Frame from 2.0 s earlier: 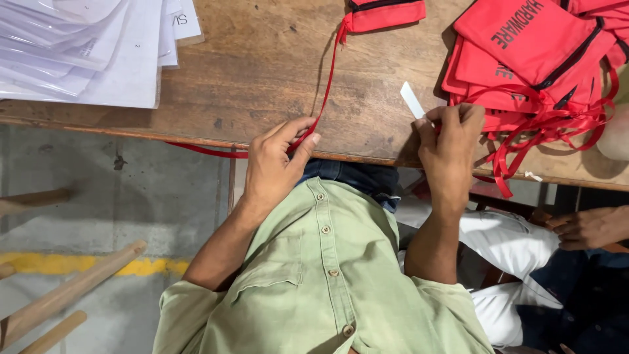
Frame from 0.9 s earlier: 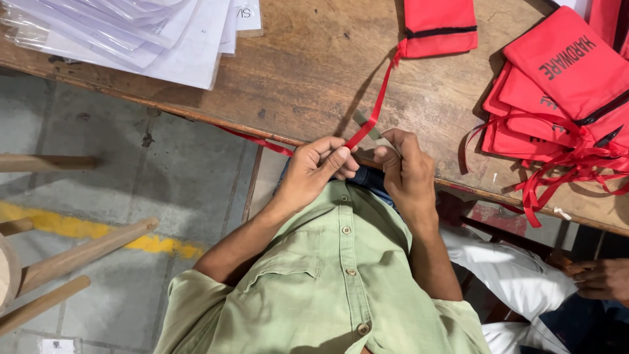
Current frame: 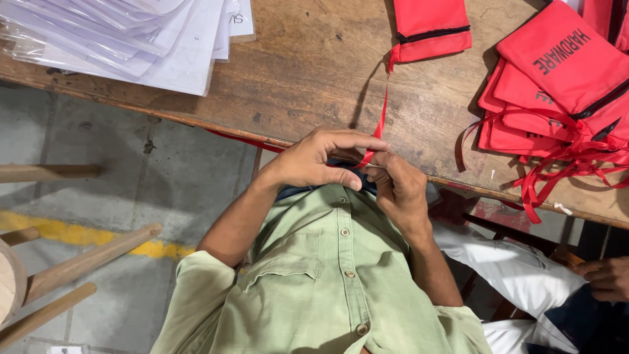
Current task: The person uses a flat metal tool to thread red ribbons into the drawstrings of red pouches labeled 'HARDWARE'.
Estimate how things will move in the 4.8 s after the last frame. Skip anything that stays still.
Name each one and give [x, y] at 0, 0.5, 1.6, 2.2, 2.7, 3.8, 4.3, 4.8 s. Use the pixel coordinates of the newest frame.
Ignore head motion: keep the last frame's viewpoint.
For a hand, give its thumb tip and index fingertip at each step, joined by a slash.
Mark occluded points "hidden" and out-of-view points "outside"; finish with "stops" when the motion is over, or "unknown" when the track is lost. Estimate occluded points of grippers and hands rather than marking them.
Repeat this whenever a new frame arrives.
flat metal blade tool: [366, 165] [385, 146] [415, 121] [517, 110] [374, 71] [318, 63] stops
red HARDWARE pouch: [431, 22] [431, 22] [431, 22] [431, 22] [431, 22] outside [570, 70] [570, 70]
red HARDWARE pouch: hidden hidden hidden hidden hidden outside outside [543, 6]
long red ribbon: [366, 159] [364, 142] [363, 132] [357, 135] [277, 137] [295, 137] [299, 140] [299, 134]
left hand: [360, 191]/[385, 147] [359, 151]/[367, 135] [360, 135]/[360, 133] [356, 136]/[356, 135] [240, 92]/[248, 62] [265, 101]/[271, 74] [270, 103]/[276, 74] [273, 101]/[280, 76]
right hand: [373, 164]/[374, 161] [392, 152]/[391, 147] [429, 134]/[427, 127] [507, 124]/[510, 123] [389, 92]/[384, 76] [612, 94]/[615, 97] [587, 22]/[616, 12] unknown

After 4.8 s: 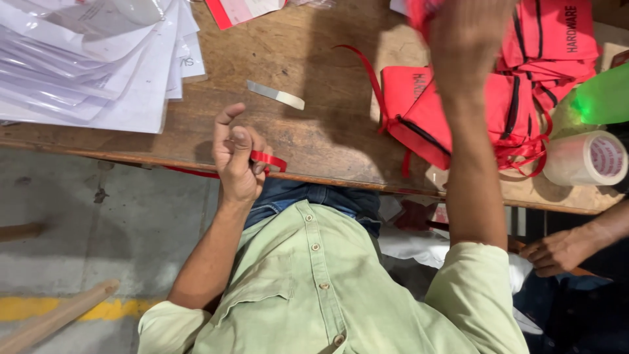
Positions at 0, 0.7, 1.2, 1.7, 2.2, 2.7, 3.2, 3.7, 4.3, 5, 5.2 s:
red HARDWARE pouch: [455, 36] [334, 54] [334, 54] [334, 54] [334, 54] [334, 54] [334, 54] [334, 54] [330, 57] [312, 72] [311, 71]
red HARDWARE pouch: [421, 108] [449, 102] [498, 136] [494, 140] stops
long red ribbon: [266, 159] [272, 157] [281, 150] [249, 175] [299, 158] [256, 180] [314, 179] [315, 171] [320, 154] stops
left hand: [239, 131]/[243, 108] [245, 130]/[249, 107] [260, 130]/[261, 111] [315, 145]/[312, 129] [292, 132]/[287, 121] [327, 172]/[326, 161] [320, 152]/[316, 128] [314, 136]/[313, 125] [317, 107]/[323, 95] [334, 132]/[341, 118] [334, 130]/[339, 117]

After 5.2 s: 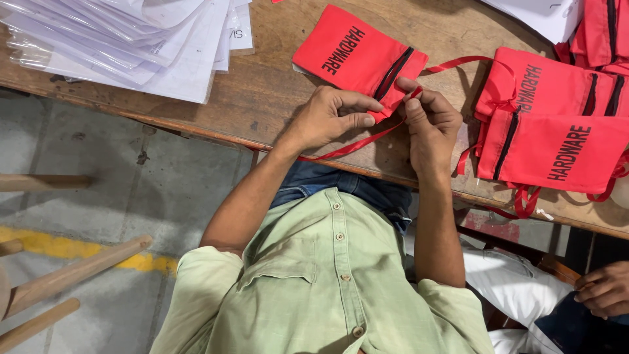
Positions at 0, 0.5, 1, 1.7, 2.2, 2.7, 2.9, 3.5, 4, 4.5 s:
long red ribbon: [354, 148] [351, 167] [353, 170] [351, 163] stops
left hand: [374, 122]/[382, 109] [371, 112]/[376, 99] [371, 118]/[377, 102] [372, 113]/[373, 106] [368, 110]/[373, 101] [368, 108]/[371, 100] [368, 108]/[371, 100] [370, 112]/[374, 103] [371, 116]/[375, 105] [374, 117]/[375, 107]
right hand: [412, 100]/[408, 94] [396, 122]/[392, 129] [385, 122]/[384, 128] [382, 120]/[387, 114] [383, 123]/[384, 116] [386, 123]/[385, 114] [382, 128]/[379, 122] [380, 124]/[381, 119] [381, 123]/[390, 115] [384, 122]/[387, 117]

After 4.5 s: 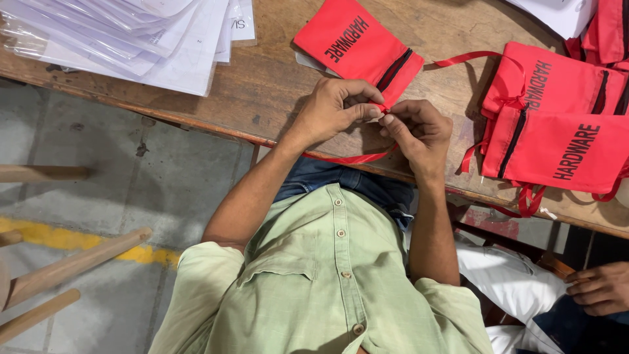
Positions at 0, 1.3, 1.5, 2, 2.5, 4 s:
long red ribbon: [354, 159] [356, 150] [357, 150] [351, 154] [349, 156] [273, 155]
left hand: [379, 112]/[380, 101] [374, 112]/[368, 95] [371, 114]/[370, 98] [362, 110]/[368, 96] [359, 105]/[361, 98] [383, 125]/[377, 114]
right hand: [389, 116]/[393, 111] [382, 118]/[385, 110] [381, 117]/[390, 101] [374, 117]/[382, 95] [371, 115]/[380, 91] [394, 94]/[393, 92]

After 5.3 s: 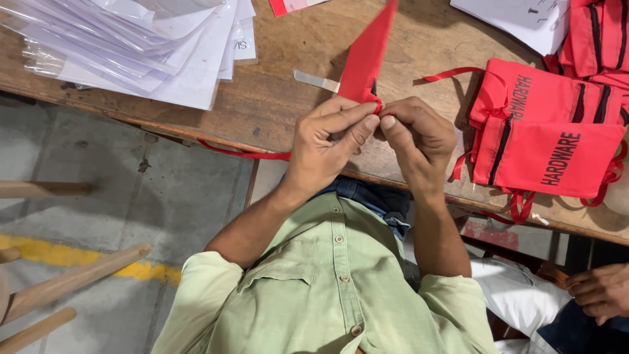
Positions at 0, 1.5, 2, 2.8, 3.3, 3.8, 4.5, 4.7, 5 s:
red HARDWARE pouch: [368, 57] [369, 86] [380, 97] [390, 95] [386, 85] [386, 95] [393, 93] stops
left hand: [373, 124]/[376, 105] [378, 143]/[382, 128] [369, 145]/[373, 143] [367, 139]/[372, 136] [373, 143]/[380, 128] [367, 151]/[375, 135] [368, 138]/[370, 128] stops
right hand: [382, 119]/[380, 114] [387, 132]/[383, 130] [389, 129]/[392, 123] [408, 117]/[411, 117] [386, 145]/[388, 140] [383, 143]/[394, 125] [380, 137]/[386, 131] [380, 144]/[373, 135] [384, 139]/[378, 125]

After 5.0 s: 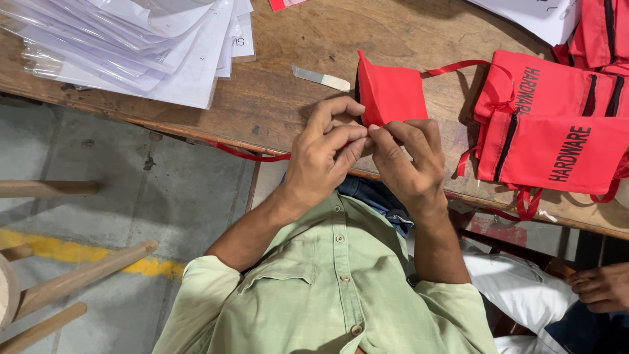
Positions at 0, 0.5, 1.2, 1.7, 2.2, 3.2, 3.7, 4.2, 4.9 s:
flat metal blade tool: [321, 79] [321, 79] [321, 79] [321, 79] [321, 79] [321, 79] [327, 73] [380, 158] [350, 175]
red HARDWARE pouch: [390, 91] [388, 94] [398, 96] [395, 98] [397, 109] [401, 38] stops
long red ribbon: [265, 158] [268, 159] [269, 161] [268, 160] [268, 158] [321, 167] [342, 171] [348, 175] [344, 179]
left hand: [367, 140]/[366, 130] [370, 143]/[369, 135] [371, 144]/[375, 137] [368, 136]/[369, 130] [368, 148]/[368, 140] [338, 166]/[334, 150] [337, 177]/[339, 169] [339, 179]/[349, 182] [346, 190]/[337, 138]
right hand: [381, 137]/[374, 124] [377, 135]/[390, 130] [389, 135]/[394, 131] [398, 151]/[393, 149] [375, 147]/[381, 120] [354, 100]/[361, 84] [351, 86]/[358, 77] [404, 171]/[406, 167] [369, 190]/[368, 188]

